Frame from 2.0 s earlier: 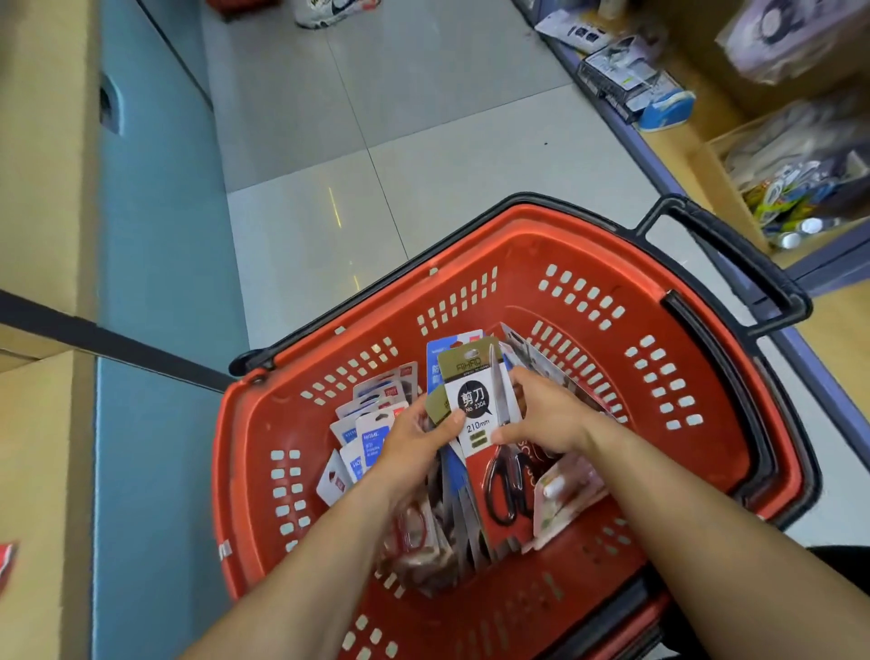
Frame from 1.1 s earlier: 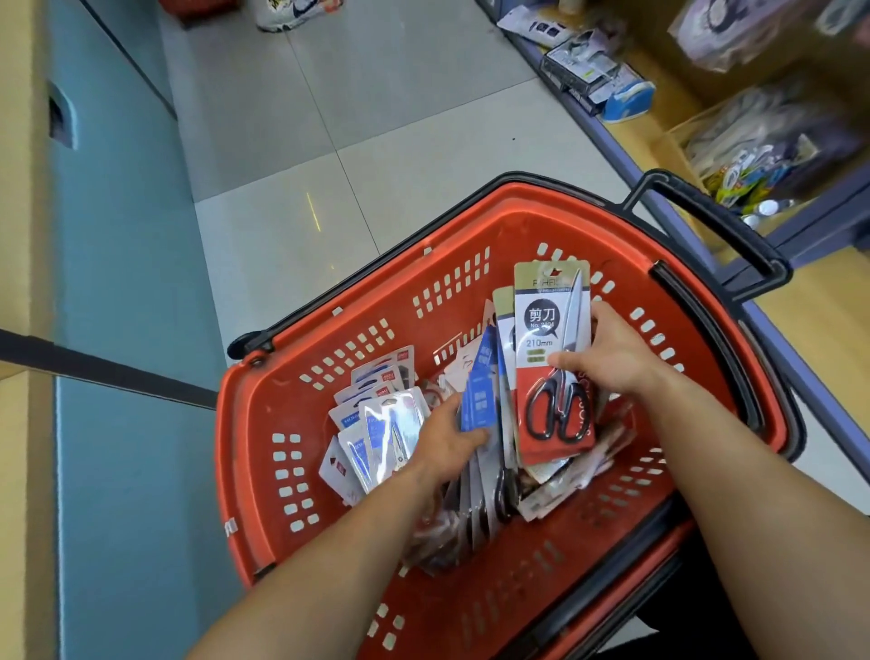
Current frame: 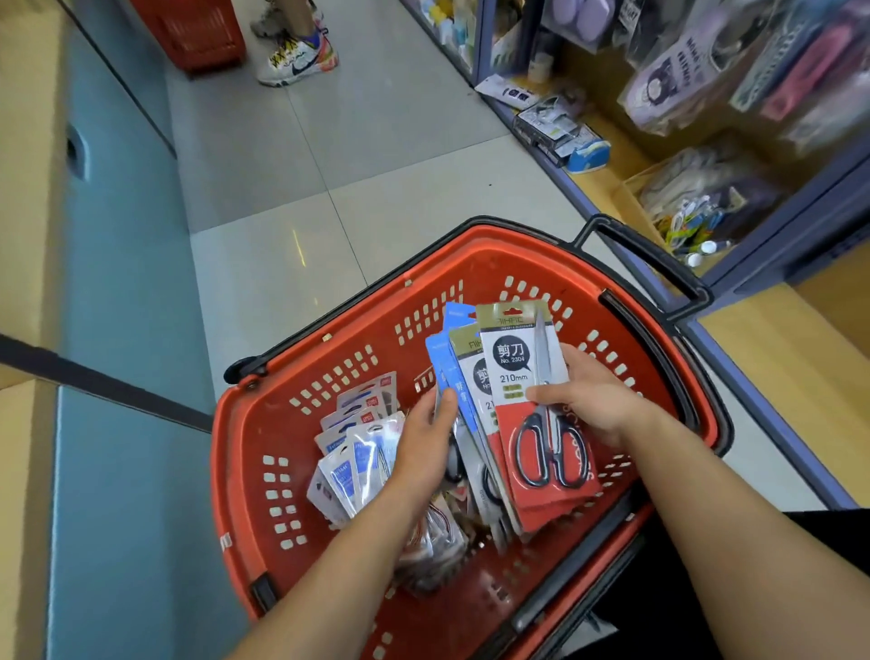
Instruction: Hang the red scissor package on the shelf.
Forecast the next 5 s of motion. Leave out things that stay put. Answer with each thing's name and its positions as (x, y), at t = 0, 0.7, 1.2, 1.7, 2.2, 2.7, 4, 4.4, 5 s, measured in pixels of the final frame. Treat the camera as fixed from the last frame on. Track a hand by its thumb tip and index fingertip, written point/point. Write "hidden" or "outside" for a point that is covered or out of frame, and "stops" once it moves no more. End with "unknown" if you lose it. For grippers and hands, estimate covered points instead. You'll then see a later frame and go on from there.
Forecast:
red package of black-handled scissors: (536, 406) (548, 402) (554, 397) (560, 407) (604, 379) outside outside outside outside
pink scissor package: (478, 395) (489, 416) (461, 398) (452, 378) (452, 359) (808, 248) outside outside outside
blue and white scissor package: (455, 395) (456, 369) (468, 362) (482, 355) (499, 346) outside outside outside outside
left hand: (452, 384)/(462, 384) (486, 400)/(483, 384) (439, 384)/(442, 368) (461, 354)/(460, 342) (454, 334)/(452, 325) (864, 194)/(854, 184) outside outside outside
right hand: (529, 401)/(523, 364) (541, 410)/(535, 370) (540, 399)/(534, 347) (525, 392)/(530, 346) (563, 353)/(565, 335) outside outside outside outside

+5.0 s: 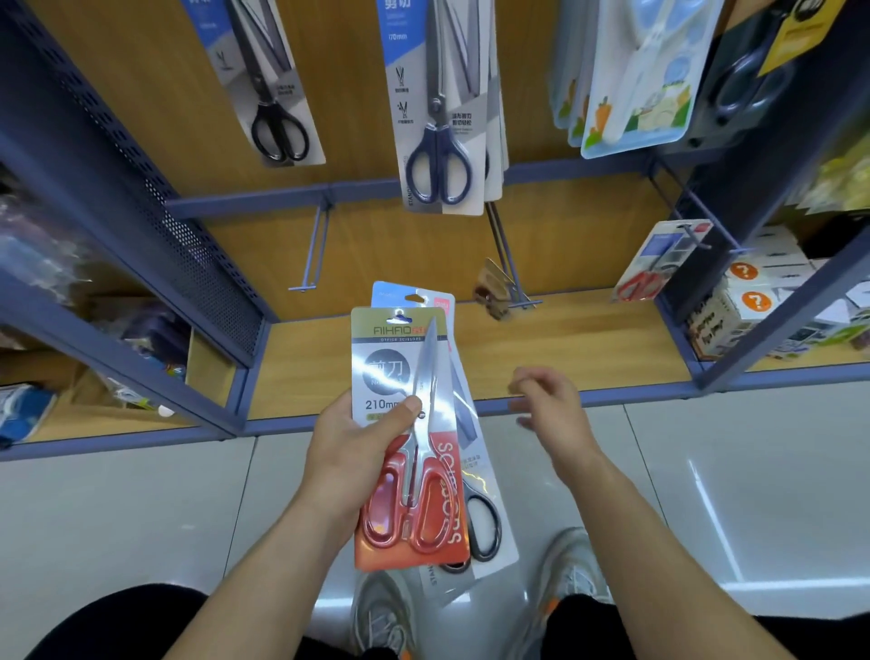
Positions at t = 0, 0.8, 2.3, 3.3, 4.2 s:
pink scissor package: (406, 435) (426, 409) (529, 392) (476, 320) (476, 320)
blue and white scissor package: (473, 456) (430, 566) (397, 427) (410, 423) (438, 351)
left hand: (416, 399)/(410, 399) (419, 389)/(426, 395) (381, 377)/(391, 386) (393, 381)/(402, 380) (324, 341)/(329, 337)
right hand: (518, 381)/(513, 374) (472, 427)/(471, 427) (553, 422)/(545, 428) (515, 390)/(515, 381) (464, 381)/(471, 365)

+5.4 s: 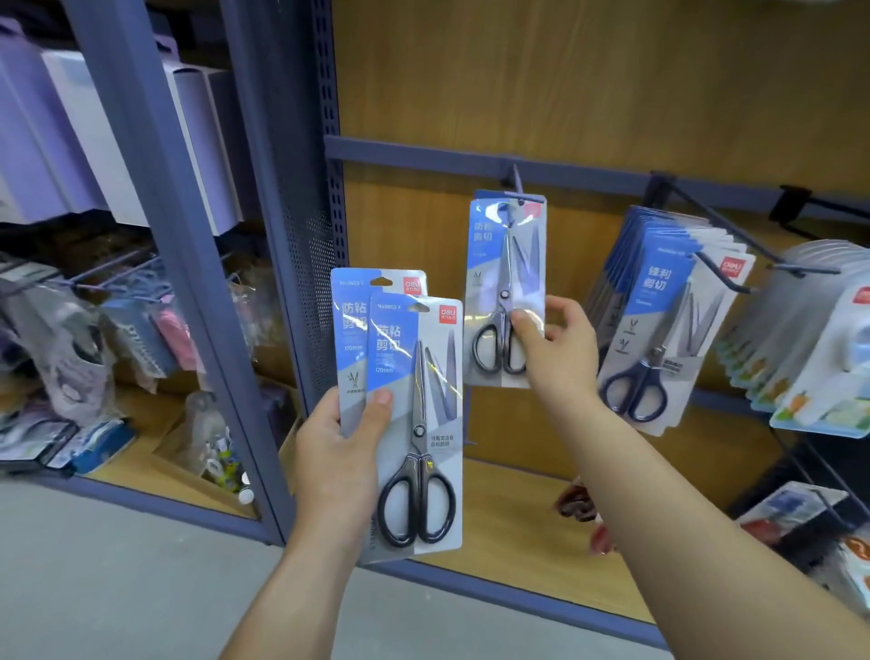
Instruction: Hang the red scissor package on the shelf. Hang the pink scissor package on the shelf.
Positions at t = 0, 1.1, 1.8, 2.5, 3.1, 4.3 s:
blue and white scissor package: (506, 290) (494, 199) hidden hidden hidden hidden
blue and white scissor package: (415, 425) (492, 330) (481, 269) (481, 269) (481, 269) hidden
blue and white scissor package: (356, 354) (386, 392) (390, 394) (518, 328) (506, 319) (378, 420)
left hand: (381, 391)/(385, 384) (379, 385)/(389, 383) (385, 389)/(396, 385) (440, 411)/(432, 386) (444, 419)/(434, 394) unknown
right hand: (518, 306)/(534, 300) (517, 364)/(523, 336) (513, 299)/(545, 282) (523, 378)/(537, 330) (517, 350)/(546, 299) outside

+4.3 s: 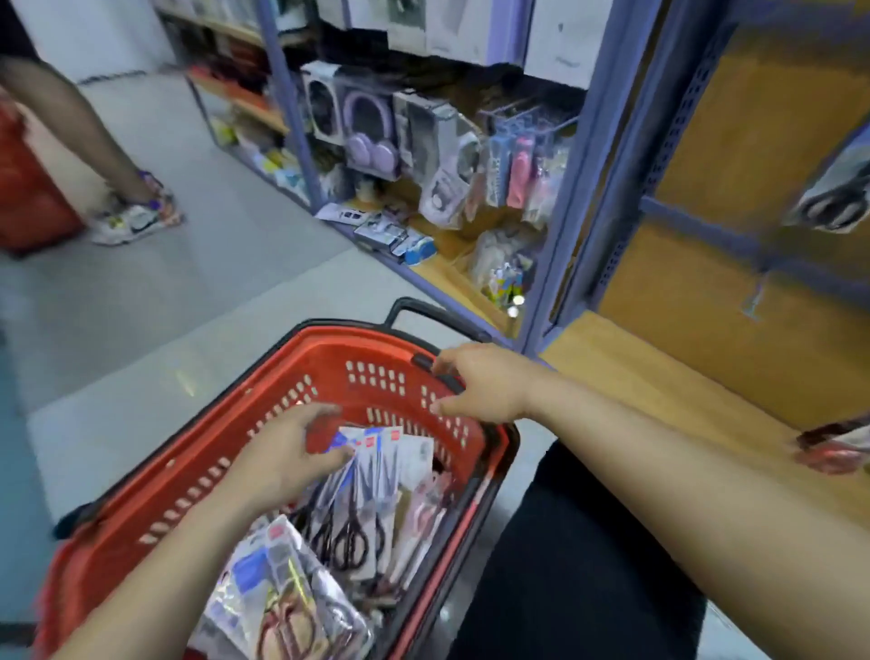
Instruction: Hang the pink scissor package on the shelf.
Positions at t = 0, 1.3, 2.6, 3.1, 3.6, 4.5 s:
blue and white scissor package: (351, 497) (346, 492) (316, 462) (295, 428) (310, 392) (548, 278)
blue and white scissor package: hidden (382, 486) (364, 490) (361, 434) (354, 500) (463, 311)
left hand: (360, 455)/(338, 417) (361, 485)/(326, 473) (331, 463)/(319, 457) (314, 429)/(319, 419) (330, 402)/(321, 373) (481, 310)/(469, 295)
right hand: (429, 403)/(437, 365) (381, 459)/(399, 431) (350, 446)/(347, 435) (324, 421)/(333, 411) (341, 435)/(341, 378) (511, 346)/(520, 338)

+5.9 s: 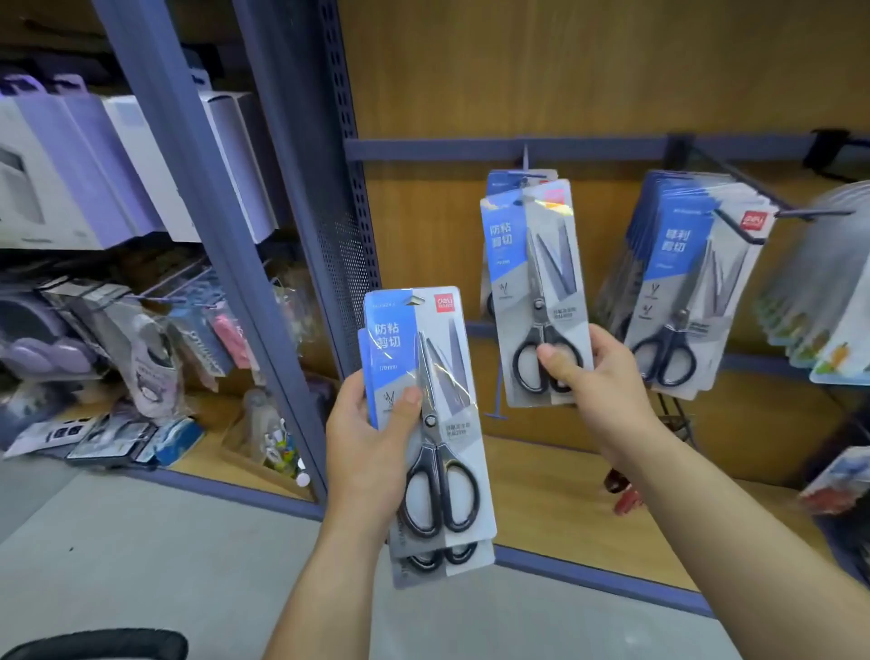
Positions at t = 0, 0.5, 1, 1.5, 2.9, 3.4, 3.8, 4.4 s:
blue and white scissor package: (537, 293) (508, 266) (508, 266) (508, 266) hidden hidden hidden hidden
blue and white scissor package: (432, 415) (437, 425) (439, 438) (463, 417) (498, 206) (498, 206) (498, 206) hidden
blue and white scissor package: hidden hidden hidden (408, 402) (447, 434) (518, 359) (529, 301) (509, 257)
blue and white scissor package: hidden hidden hidden (379, 338) (392, 357) (427, 402) (431, 400) (442, 396)
left hand: (411, 387)/(403, 371) (425, 391)/(414, 377) (424, 387)/(413, 376) (411, 399)/(416, 389) (426, 390)/(422, 381) (406, 386)/(419, 385) (412, 384)/(424, 383) (420, 382)/(432, 383)
right hand: (539, 347)/(543, 329) (536, 292)/(572, 272) (471, 488)/(472, 452) (508, 451)/(499, 454) (468, 439)/(474, 418) (530, 393)/(545, 353) (544, 320)/(556, 284) (468, 422)/(463, 416)

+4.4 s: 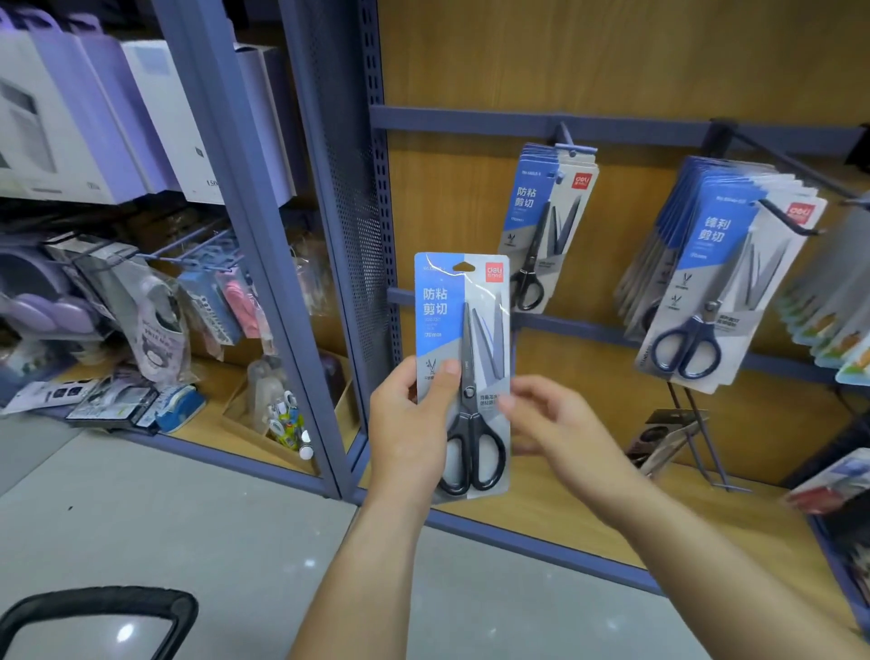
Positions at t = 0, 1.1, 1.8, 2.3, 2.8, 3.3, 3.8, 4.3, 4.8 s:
blue and white scissor package: (464, 374) (546, 247) (546, 247) hidden hidden hidden hidden hidden hidden
left hand: (447, 358)/(459, 360) (477, 389)/(473, 374) outside outside outside outside outside outside outside
right hand: (493, 401)/(487, 396) (536, 320)/(571, 289) outside/(195, 623) outside outside outside outside outside outside

